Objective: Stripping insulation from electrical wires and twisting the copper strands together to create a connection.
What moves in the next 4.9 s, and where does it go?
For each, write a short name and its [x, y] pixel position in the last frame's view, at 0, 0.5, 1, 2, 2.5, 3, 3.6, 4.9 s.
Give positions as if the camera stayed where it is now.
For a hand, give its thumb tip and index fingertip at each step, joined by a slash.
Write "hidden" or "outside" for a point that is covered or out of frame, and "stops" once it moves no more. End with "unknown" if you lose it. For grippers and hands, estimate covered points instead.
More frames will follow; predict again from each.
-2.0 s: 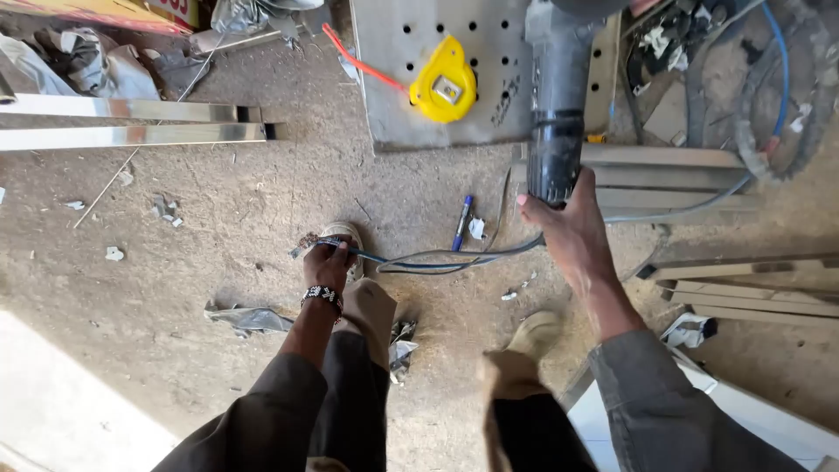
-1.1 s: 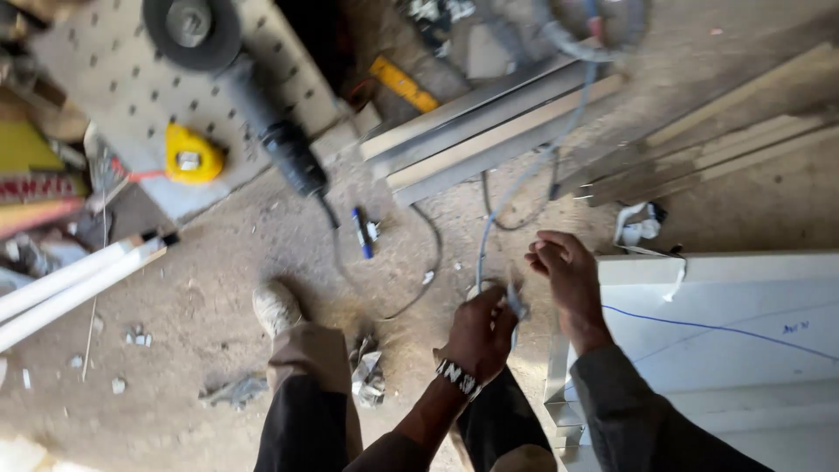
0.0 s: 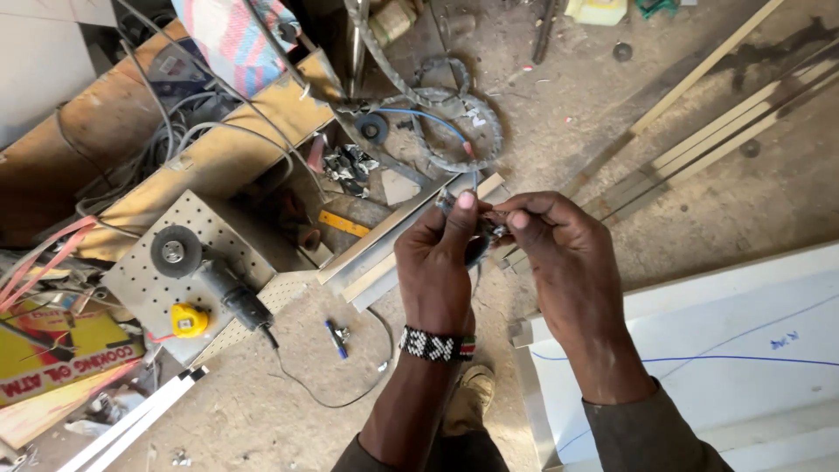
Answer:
blue cable with bare copper end: [477, 226] [409, 191] [391, 150] [428, 174] [412, 225] [390, 191] [397, 186] [451, 258]
left hand: [472, 186]/[488, 199] [408, 157]/[419, 190] [362, 83]/[390, 105] [399, 90]/[410, 100] [363, 112]/[379, 120] [432, 185]/[433, 154] [431, 176]/[424, 149] [473, 210]/[462, 215]
right hand: [513, 210]/[499, 205] [404, 202]/[420, 195] [397, 157]/[398, 142] [430, 178]/[415, 210] [424, 213]/[414, 234] [467, 148]/[463, 134] [497, 151]/[496, 134] [483, 156]/[506, 136]

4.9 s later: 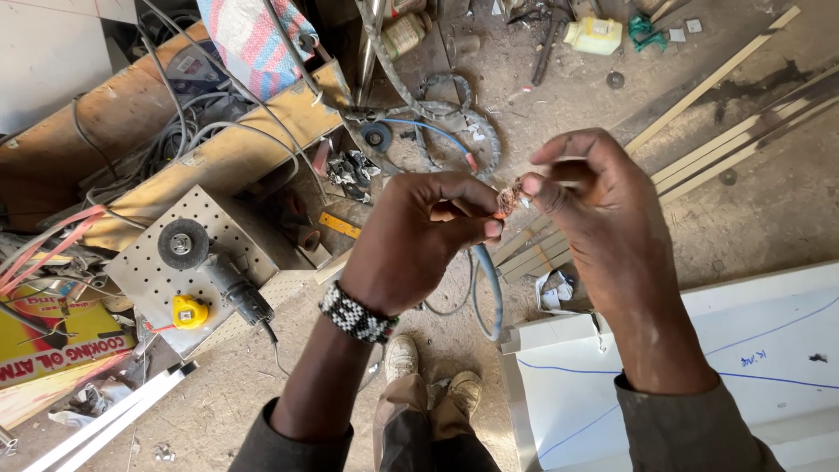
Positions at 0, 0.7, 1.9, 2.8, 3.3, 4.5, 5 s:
blue cable with bare copper end: [486, 265] [463, 265] [482, 267] [488, 261] [479, 258] [480, 255] [482, 244]
left hand: [506, 225]/[499, 229] [494, 212]/[496, 209] [467, 187]/[495, 193] [488, 189]/[471, 198] [498, 187]/[478, 193] [511, 174]/[519, 190] [495, 133]/[487, 171]
right hand: [520, 182]/[536, 167] [500, 209]/[494, 190] [522, 201]/[533, 182] [504, 204]/[501, 183] [541, 178]/[514, 186] [538, 189]/[543, 229] [532, 200]/[539, 240]

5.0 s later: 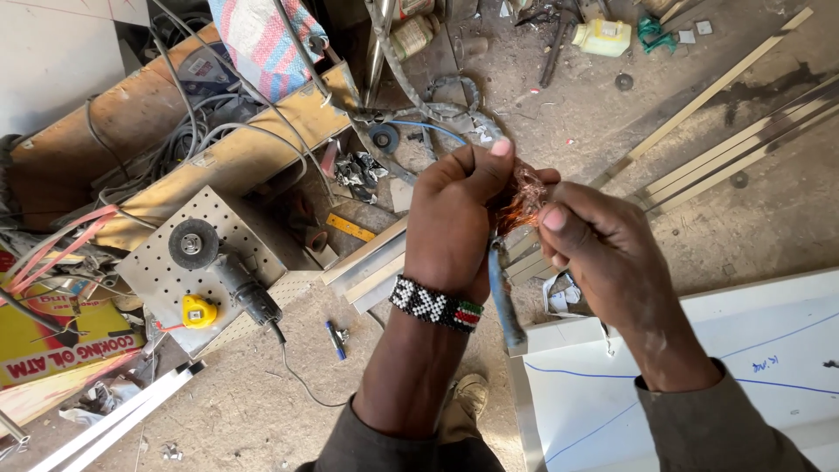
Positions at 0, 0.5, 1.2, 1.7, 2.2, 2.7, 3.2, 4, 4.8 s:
blue cable with bare copper end: [497, 256] [515, 237] [534, 222] [543, 215] [492, 225] [462, 223] [441, 116] hidden hidden
left hand: [510, 144]/[502, 182] [509, 136]/[514, 173] [503, 135]/[508, 164] [502, 157]/[509, 186] [494, 129]/[513, 140] [471, 114]/[481, 146] outside/[442, 30] unknown
right hand: [548, 212]/[553, 251] [582, 191]/[573, 223] [544, 184]/[549, 172] [557, 168]/[543, 160] [498, 182]/[517, 211] [487, 165]/[491, 214] [485, 74]/[471, 133] unknown

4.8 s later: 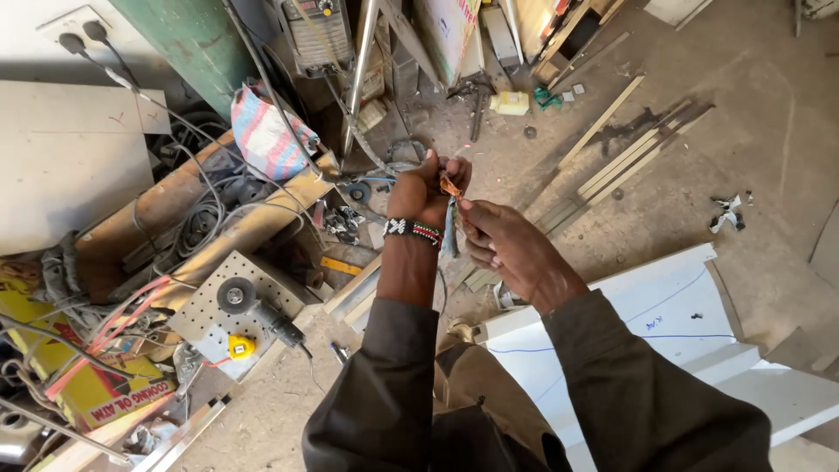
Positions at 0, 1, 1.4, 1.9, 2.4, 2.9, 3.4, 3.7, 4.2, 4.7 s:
blue cable with bare copper end: [451, 220] [490, 186] [477, 137] [412, 137] [412, 139] [414, 135] [418, 135] [431, 121] [436, 153] [435, 153]
left hand: [432, 153]/[444, 164] [454, 135]/[462, 122] [456, 95]/[469, 110] [412, 89]/[423, 93] [397, 89]/[405, 92] [394, 102]/[402, 109] [392, 100]/[405, 100] [399, 89]/[421, 76] [400, 99]/[417, 101] [422, 79]/[435, 90]
right hand: [460, 199]/[470, 229] [515, 155]/[525, 193] [495, 116]/[490, 143] [441, 97]/[436, 127] [446, 74]/[440, 71] [412, 102]/[399, 92] [424, 103]/[416, 110] [420, 60]/[427, 102] [424, 121]/[421, 134] [426, 100]/[416, 130]

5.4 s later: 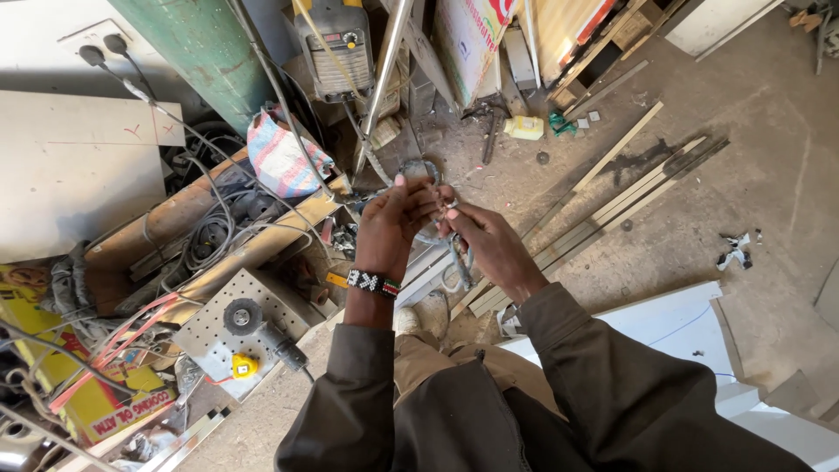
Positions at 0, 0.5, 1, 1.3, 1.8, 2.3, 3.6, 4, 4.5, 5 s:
blue cable with bare copper end: [456, 256] [445, 262] [452, 248] [453, 242] [451, 244] [450, 232] [580, 138] [580, 46] outside outside
grey metal sheet: [430, 59] [430, 59] [430, 59] [430, 59] [430, 59] [430, 59] [430, 59] [430, 59] [430, 59] outside
left hand: [402, 179]/[433, 180] [436, 203]/[444, 200] [445, 195]/[451, 192] [448, 201]/[449, 192] [444, 195]/[446, 204] [429, 194]/[438, 185] [432, 79]/[436, 77] outside outside outside
right hand: [454, 205]/[441, 231] [448, 224]/[439, 246] [457, 241]/[464, 229] [465, 228]/[461, 213] [461, 232]/[459, 227] [465, 213]/[461, 216] [708, 70]/[682, 89] outside outside outside

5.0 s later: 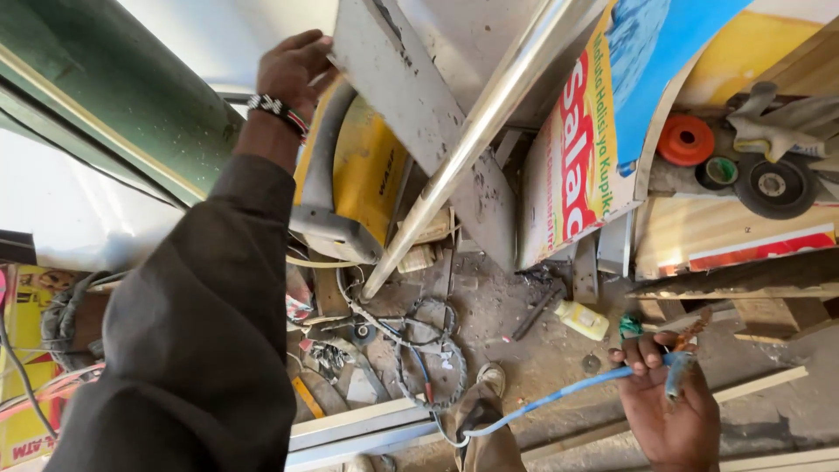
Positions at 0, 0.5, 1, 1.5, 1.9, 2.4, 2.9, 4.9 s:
blue cable with bare copper end: [557, 395] [567, 305] [567, 296] [572, 354] [587, 377] [619, 391] [631, 397] hidden
grey metal sheet: [419, 111] [587, 80] [619, 51] [629, 148] [662, 221] [694, 252] [728, 297] outside
left hand: [329, 46]/[323, 36] outside outside [709, 90]/[642, 104] [736, 51]/outside [752, 133]/[707, 70] [785, 185]/[720, 166] unknown
right hand: [679, 356]/[661, 342] [684, 187]/[661, 186] [591, 100]/[651, 90] [664, 235]/[662, 250] [727, 334]/[731, 336] [783, 407]/[781, 410] [832, 467]/outside outside

